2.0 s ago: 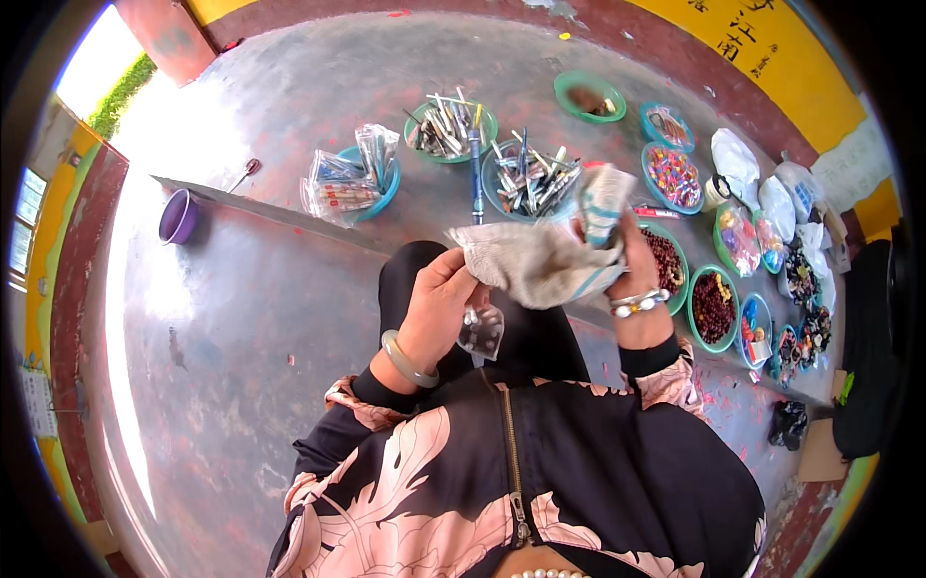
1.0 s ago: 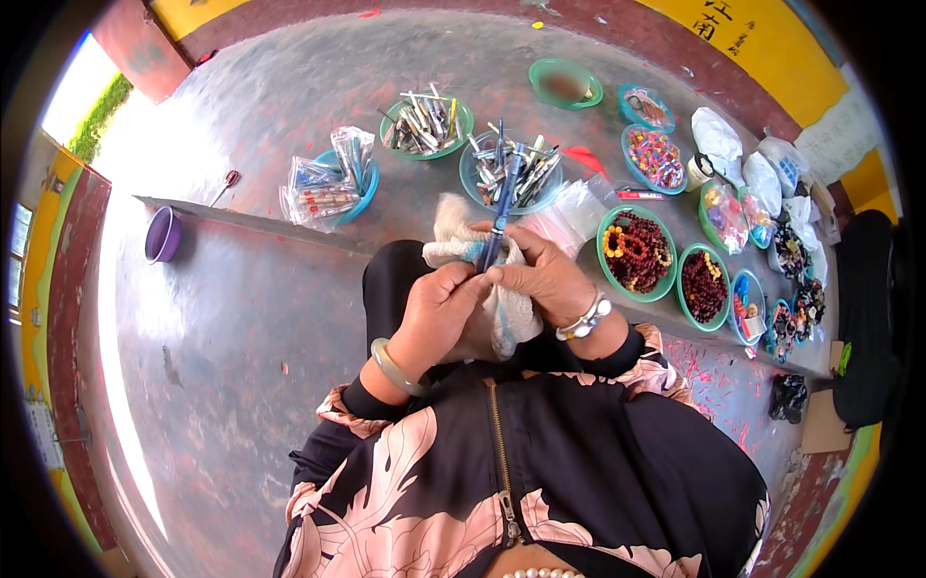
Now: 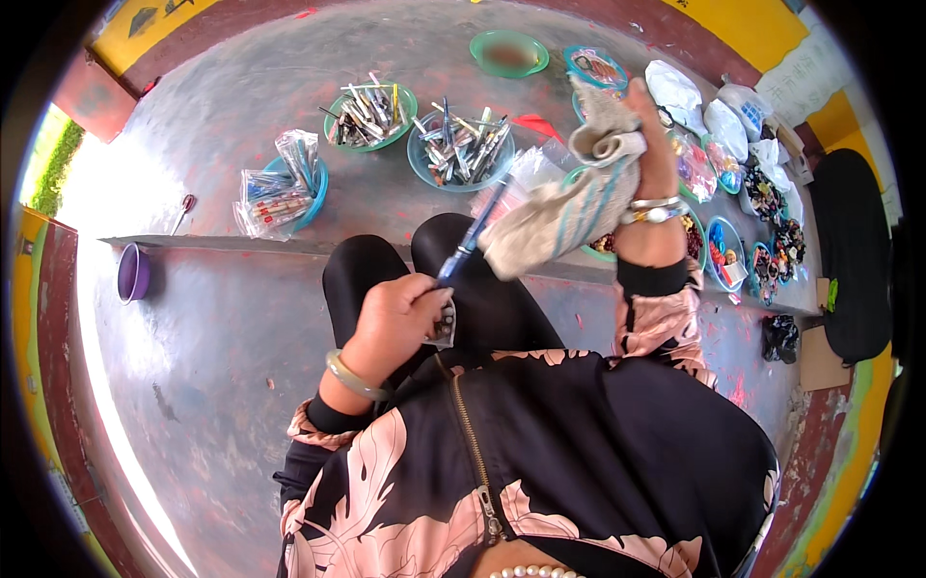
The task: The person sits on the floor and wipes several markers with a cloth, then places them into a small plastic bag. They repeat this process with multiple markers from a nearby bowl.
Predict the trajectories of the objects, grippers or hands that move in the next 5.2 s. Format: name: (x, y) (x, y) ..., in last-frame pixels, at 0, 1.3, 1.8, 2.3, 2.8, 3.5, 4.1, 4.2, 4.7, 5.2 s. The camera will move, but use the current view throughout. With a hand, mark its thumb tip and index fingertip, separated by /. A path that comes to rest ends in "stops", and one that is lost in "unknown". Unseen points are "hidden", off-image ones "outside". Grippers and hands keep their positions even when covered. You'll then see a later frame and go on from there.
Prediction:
beige cloth with blue stripes: (576, 195) (492, 318) (465, 331) (540, 289) (540, 283) (441, 334) (415, 342) (429, 333) (416, 320) (398, 303)
blue pen: (472, 236) (456, 302) (436, 312) hidden hidden (401, 239) hidden hidden hidden hidden
small clear zip bag of pens: (440, 324) (431, 313) (432, 314) (431, 313) (425, 314) (402, 251) (349, 313) (347, 305) (339, 323) (352, 315)
left hand: (446, 292)/(443, 302) (413, 323)/(394, 335) (413, 317)/(405, 333) (415, 315)/(408, 337) (409, 315)/(404, 338) (368, 283)/(395, 301) (369, 347)/(344, 288) (367, 337)/(344, 288) (380, 347)/(358, 298) (361, 340)/(359, 312)
right hand: (633, 88)/(609, 104) (486, 294)/(478, 282) (453, 317)/(449, 304) (446, 328)/(445, 323) (439, 324)/(430, 313) (414, 324)/(404, 256) (378, 339)/(363, 323) (387, 331)/(368, 305) (370, 346)/(338, 324) (376, 324)/(343, 284)

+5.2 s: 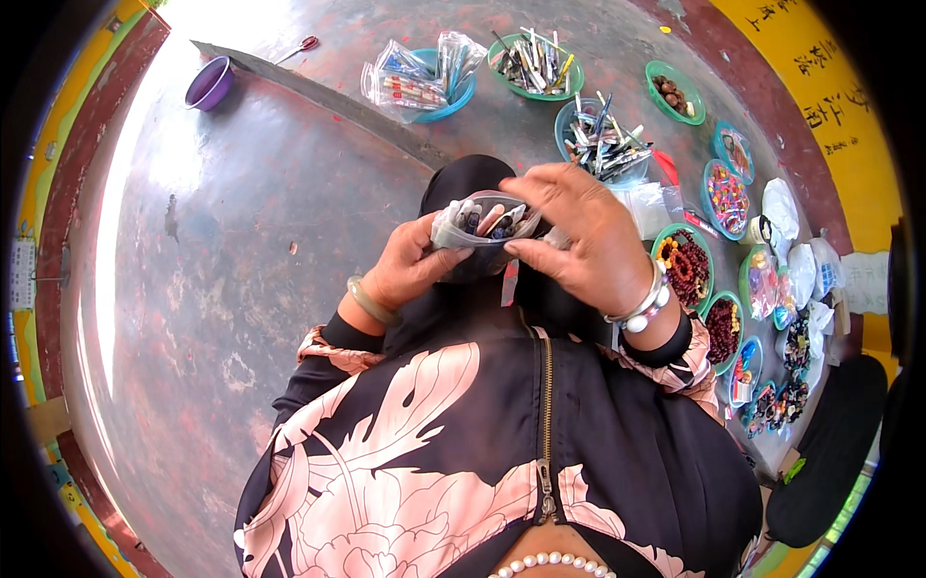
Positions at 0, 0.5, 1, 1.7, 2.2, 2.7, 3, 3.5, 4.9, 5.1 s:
beige cloth with blue stripes: (557, 241) (528, 280) (528, 259) (531, 246) (529, 270) (533, 265) (540, 270) (565, 267) (635, 219) (644, 213)
small clear zip bag of pens: (483, 225) (468, 241) (454, 236) (463, 237) (465, 232) (470, 232) (475, 230) (466, 240) (486, 221) (485, 232)
left hand: (464, 255)/(477, 228) (469, 273)/(479, 225) (463, 262)/(465, 218) (472, 252)/(476, 214) (444, 195)/(474, 189) (464, 202)/(484, 191) (472, 224)/(486, 195) (461, 232)/(471, 207) (483, 233)/(489, 207) (485, 240)/(491, 212)
right hand: (518, 248)/(514, 192) (505, 254)/(488, 225) (503, 280)/(483, 205) (499, 266)/(474, 186) (498, 228)/(484, 203) (501, 210)/(496, 199) (501, 213)/(500, 208) (529, 209)/(516, 203) (641, 154)/(647, 160) (662, 159)/(666, 168)

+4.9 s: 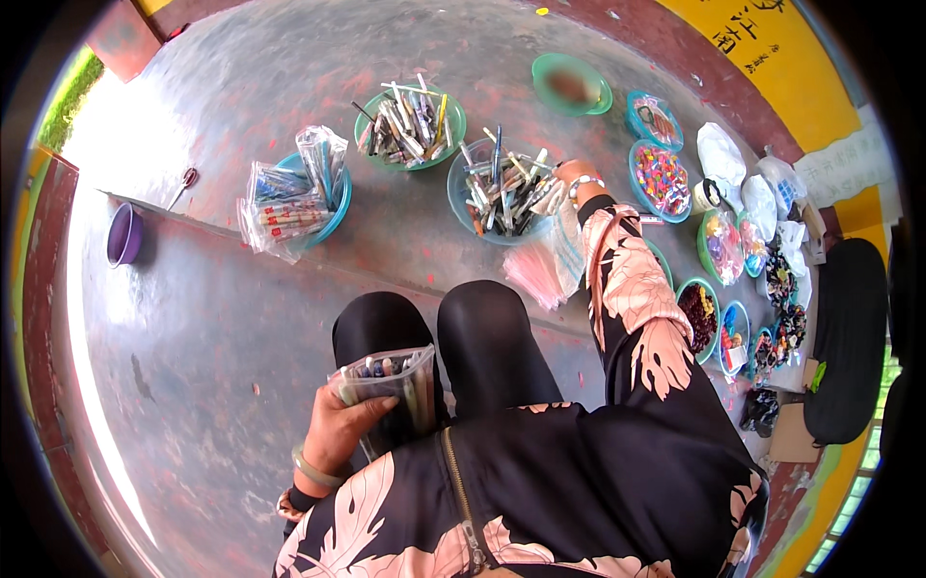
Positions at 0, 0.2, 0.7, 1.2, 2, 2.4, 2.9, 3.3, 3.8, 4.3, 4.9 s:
beige cloth with blue stripes: (569, 243) (576, 237) (607, 313) (582, 352) (571, 375) (566, 407) (639, 321) (648, 354) (693, 322) (527, 404) (503, 405)
small clear zip bag of pens: (391, 393) (394, 406) (402, 402) (408, 397) (420, 362) (434, 381) stops
grey pen with white tip: hidden (564, 163) (582, 214) (527, 264) (508, 291) (466, 365) (458, 349) (545, 373) (550, 390) hidden hidden
left hand: (394, 402)/(392, 368) (397, 409)/(394, 374) (405, 398)/(394, 380) (406, 396)/(393, 378) (436, 383)/(397, 351) (418, 383)/(412, 349) (411, 384)/(422, 367) (482, 406)/(490, 387) (510, 413)/(510, 392) (506, 397)/(527, 373) (483, 428)/(473, 427)
right hand: (554, 171)/(563, 173) (578, 171)/(585, 178) (624, 233)/(619, 229) (584, 284)/(580, 277) (573, 311)/(569, 299) (556, 351)/(548, 334) (694, 303)/(663, 285) (689, 330)/(657, 306) (710, 303)/(717, 300) (557, 440)/(558, 399) (506, 430)/(524, 401)

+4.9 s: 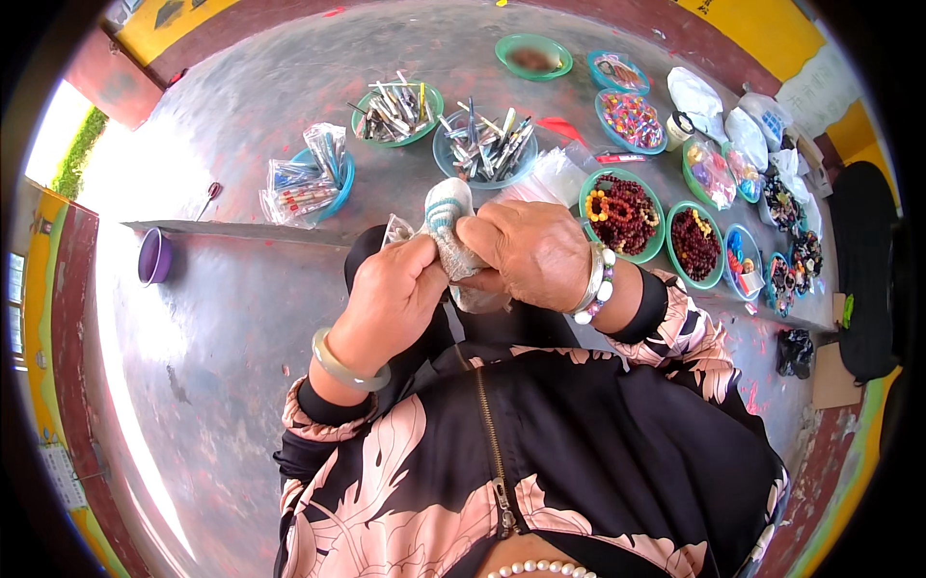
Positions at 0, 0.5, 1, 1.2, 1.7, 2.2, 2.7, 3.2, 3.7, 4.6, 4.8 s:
beige cloth with blue stripes: (460, 243) (520, 268) (517, 289) (502, 281) (477, 273) (504, 285) (524, 315) (512, 311) (518, 306) (497, 307) (495, 312)
small clear zip bag of pens: (399, 238) (399, 238) (399, 238) (399, 238) (394, 267) (419, 269) (405, 287) (419, 285) (424, 279) (419, 274) (429, 281)
grey pen with white tip: hidden (449, 261) (449, 236) (443, 229) (412, 246) (434, 262) (426, 290) hidden hidden hidden hidden
left hand: (445, 265)/(438, 266) (399, 278)/(402, 266) (382, 273)/(395, 264) (374, 269)/(379, 260) (391, 264)/(389, 278) (409, 276)/(407, 282) (396, 295)/(394, 299) (405, 293)/(404, 297) (406, 298)/(403, 301) (399, 296)/(397, 299) (407, 301)/(402, 305)
right hand: (471, 275)/(475, 233) (525, 261)/(532, 234) (505, 222)/(485, 182) (500, 205)/(491, 185) (442, 228)/(433, 212) (457, 254)/(443, 237) (439, 285)/(435, 277) (439, 278)/(437, 261) (455, 271)/(474, 275) (454, 261)/(463, 271) (457, 264)/(464, 274)

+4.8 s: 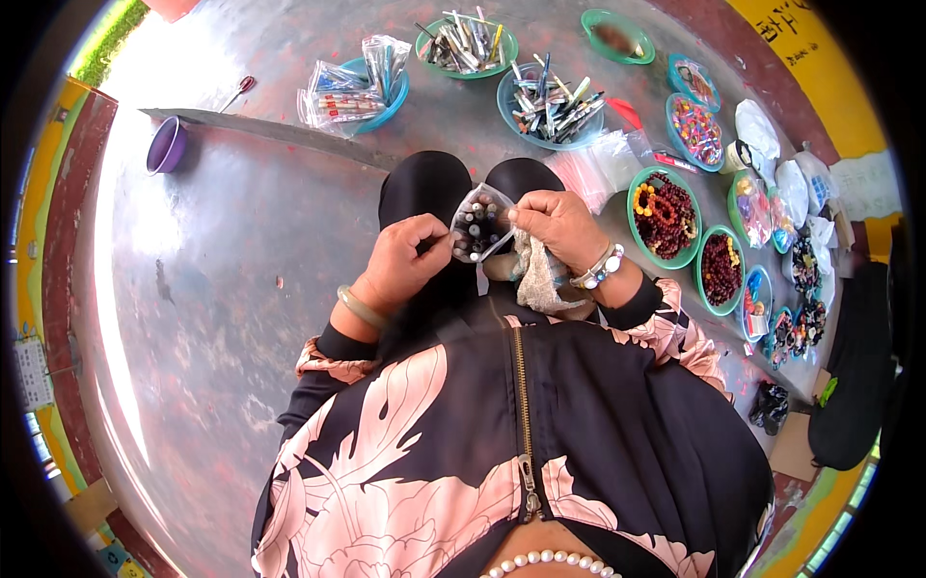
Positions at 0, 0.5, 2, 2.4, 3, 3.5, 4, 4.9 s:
beige cloth with blue stripes: (538, 276) (545, 274) (529, 260) (534, 255) (621, 231) (570, 193) (555, 188) (650, 277)
small clear zip bag of pens: (482, 224) (478, 226) (476, 196) (479, 189) (480, 181) stops
left hand: (447, 240)/(441, 243) (444, 235)/(441, 235) (456, 211)/(449, 212) (454, 207)/(450, 206) (471, 254)/(489, 209) (423, 209)/(419, 176) (428, 210)/(423, 179) (544, 212)/(562, 170)
right hand: (513, 215)/(515, 228) (512, 213)/(516, 225) (501, 181)/(504, 195) (510, 177)/(508, 190) (617, 159)/(608, 165) (559, 145)/(565, 148) (547, 136)/(553, 138) (627, 248)/(620, 245)

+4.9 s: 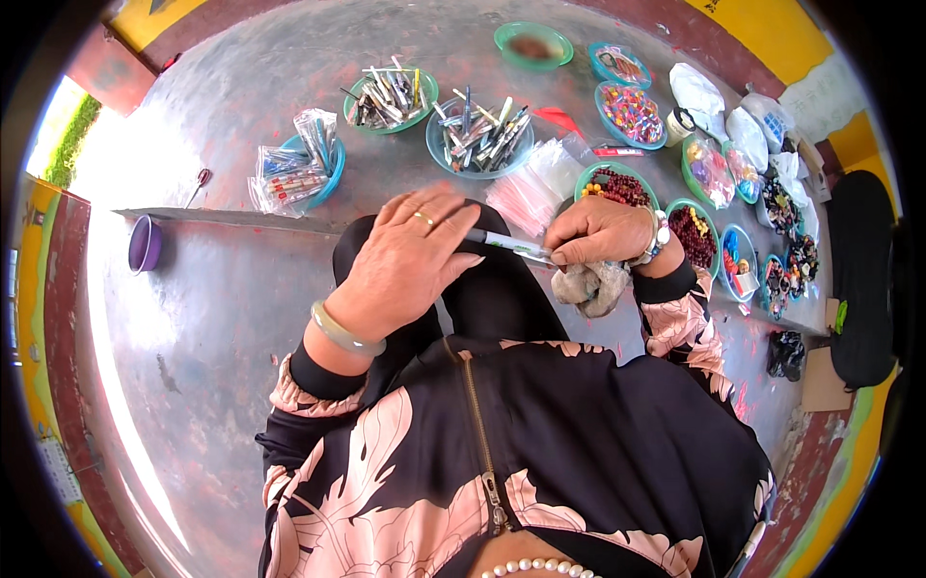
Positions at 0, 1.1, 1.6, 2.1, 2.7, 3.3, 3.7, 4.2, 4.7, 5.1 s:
beige cloth with blue stripes: (590, 283) (588, 192) (495, 226) (492, 220) (492, 237) (488, 272) (501, 280) (556, 267) (510, 274) (511, 252)
white marker with green label and grey cap: (511, 244) (474, 183) (499, 193) (498, 204) hidden hidden (438, 235) (362, 202) (424, 211) (436, 221)
left hand: (462, 254)/(467, 212) (450, 237)/(468, 229) (478, 248)/(482, 251) (479, 251)/(489, 263) (439, 222)/(429, 222) (431, 214)/(419, 236) (404, 216)/(399, 242) (278, 208)/(301, 224) (343, 218)/(369, 220) (375, 241)/(365, 252)
right hand: (557, 262)/(553, 261) (627, 157)/(619, 145) (519, 216)/(497, 178) (543, 193)/(494, 179) (486, 218)/(478, 185) (465, 256)/(455, 226) (486, 259)/(475, 244) (553, 231)/(525, 211) (502, 197)/(493, 206) (486, 204)/(482, 188)

